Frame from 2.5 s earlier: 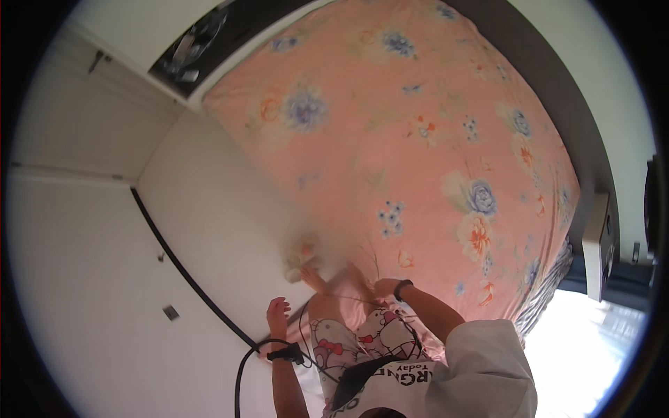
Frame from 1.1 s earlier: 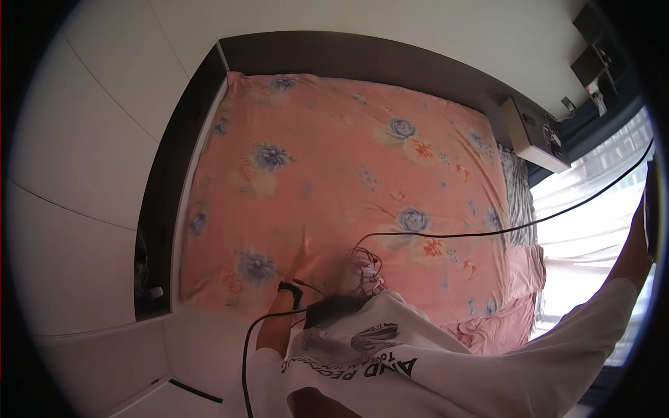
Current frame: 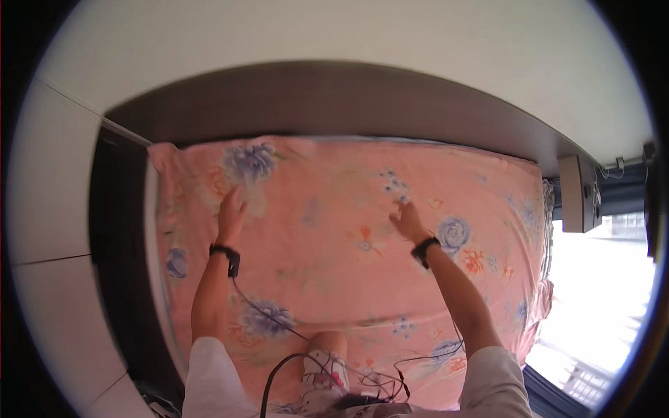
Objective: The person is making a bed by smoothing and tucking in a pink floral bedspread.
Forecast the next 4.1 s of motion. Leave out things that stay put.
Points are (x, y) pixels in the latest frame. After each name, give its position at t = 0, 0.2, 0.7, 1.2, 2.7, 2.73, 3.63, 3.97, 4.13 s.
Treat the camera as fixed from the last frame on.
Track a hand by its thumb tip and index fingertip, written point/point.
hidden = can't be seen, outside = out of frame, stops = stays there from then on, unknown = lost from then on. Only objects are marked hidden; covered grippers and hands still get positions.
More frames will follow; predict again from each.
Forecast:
pink floral bedspread: (350, 266) (324, 244) (312, 238) (304, 233) (437, 218) (438, 219) (441, 216) (439, 212) (418, 220)
left hand: (228, 207)/(218, 190) (248, 186)/(233, 172) (236, 187)/(222, 172) (241, 183)/(228, 169) (411, 178)/(410, 160) (410, 179)/(409, 161) (412, 178)/(412, 160) (413, 178)/(412, 160) (407, 180)/(406, 161)
right hand: (383, 210)/(389, 196) (394, 152)/(399, 161) (406, 146)/(404, 150) (329, 159)/(338, 146) (445, 156)/(450, 150) (444, 156)/(449, 150) (477, 153)/(482, 148) (461, 153)/(465, 147) (436, 153)/(440, 152)

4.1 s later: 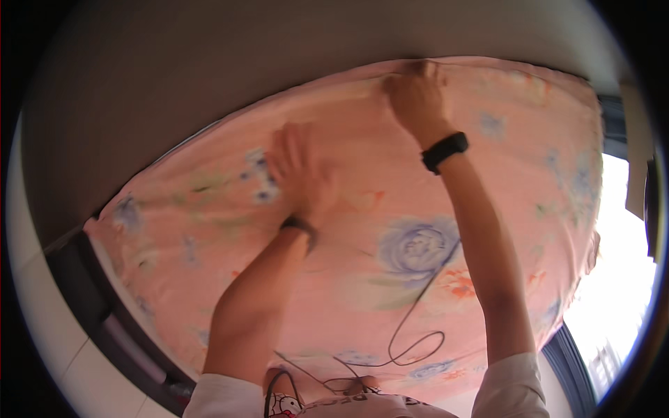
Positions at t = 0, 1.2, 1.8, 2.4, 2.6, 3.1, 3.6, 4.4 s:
pink floral bedspread: (361, 230) (227, 289) (221, 282) (215, 282) (210, 280) (197, 277) (189, 277) (173, 270)
left hand: (325, 161)/(310, 127) (198, 286)/(181, 273) (202, 287)/(186, 273) (201, 287)/(186, 273) (201, 289)/(185, 274) (202, 287)/(188, 273) (204, 286)/(190, 271) (208, 287)/(194, 274)
right hand: (394, 84)/(406, 78) (209, 141)/(209, 124) (199, 134)/(200, 128) (181, 171)/(176, 147) (162, 198)/(160, 172) (148, 199)/(143, 175) (133, 202)/(127, 181) (123, 225)/(119, 206)

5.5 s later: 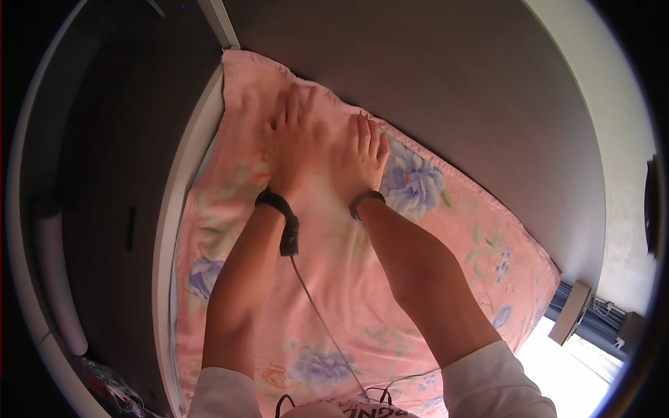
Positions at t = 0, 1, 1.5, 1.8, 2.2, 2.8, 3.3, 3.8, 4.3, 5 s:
pink floral bedspread: (350, 251) (332, 255) (341, 255) (334, 251) (317, 261) (298, 283) (301, 290) (315, 326) (319, 326) (307, 329)
left hand: (319, 123)/(310, 94) (256, 83)/(253, 89) (262, 79)/(253, 86) (223, 206)/(211, 180) (206, 234)/(188, 213) (202, 287)/(181, 270) (205, 284)/(183, 266) (200, 294)/(180, 274) (161, 296)/(134, 274) unknown

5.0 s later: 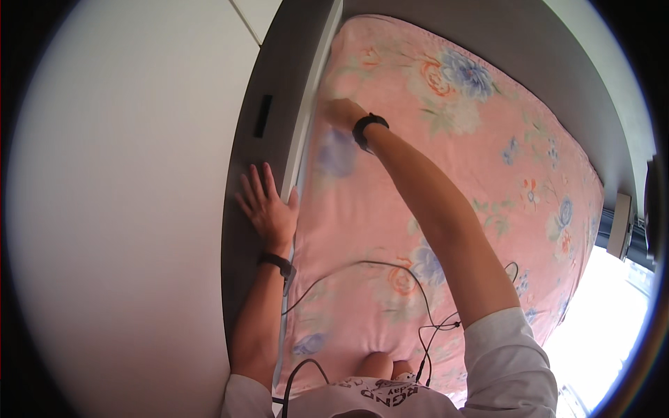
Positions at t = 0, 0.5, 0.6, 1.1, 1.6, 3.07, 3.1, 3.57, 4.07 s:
pink floral bedspread: (429, 209) (412, 205) (409, 205) (413, 199) (444, 198) (429, 200) (430, 200) (437, 193) (423, 188)
right hand: (324, 121)/(328, 120) (326, 68)/(336, 63) (325, 68)/(330, 65) (322, 89)/(322, 88) (319, 95)/(325, 84) (312, 131)/(314, 119) (312, 130)/(315, 120) (313, 123)/(315, 109) (315, 92)/(316, 85)

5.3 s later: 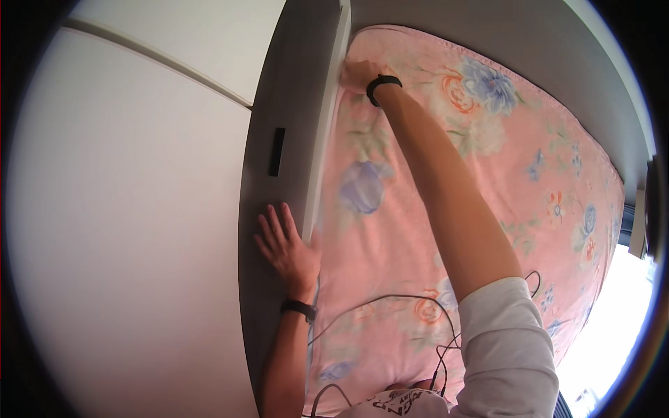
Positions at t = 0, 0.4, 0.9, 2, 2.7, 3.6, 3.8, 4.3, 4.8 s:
pink floral bedspread: (439, 219) (453, 222) (458, 222) (479, 224) (469, 218) (471, 226) (466, 230) (459, 237) (454, 252)
right hand: (346, 76)/(350, 72) (355, 88)/(353, 79) (352, 98)/(354, 86) (350, 117)/(352, 112) (341, 144)/(341, 134) (340, 185)/(340, 171) (339, 188)/(337, 174) (346, 214)/(339, 197) (341, 240)/(347, 229)

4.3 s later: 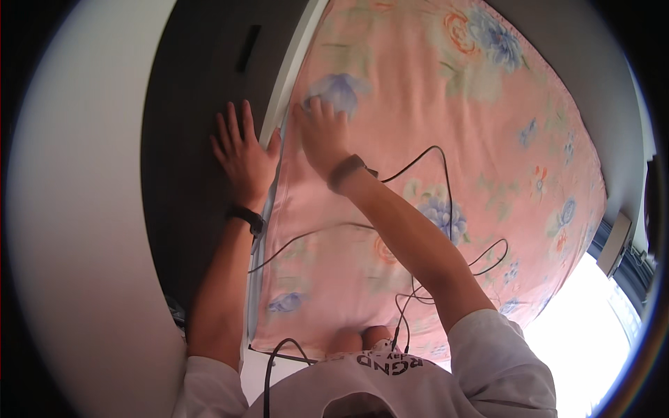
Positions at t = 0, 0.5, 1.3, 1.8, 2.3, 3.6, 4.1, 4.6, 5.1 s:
pink floral bedspread: (429, 172) (422, 189) (416, 193) (416, 185) (418, 182) (435, 159) (429, 158) (429, 156) (436, 157)
right hand: (308, 129)/(303, 109) (299, 157)/(307, 146) (281, 161)/(284, 155) (296, 134)/(295, 122) (294, 129)/(295, 118) (313, 50)/(319, 49) (323, 19)/(327, 16) (336, 25)/(336, 18) (313, 87)/(312, 86)

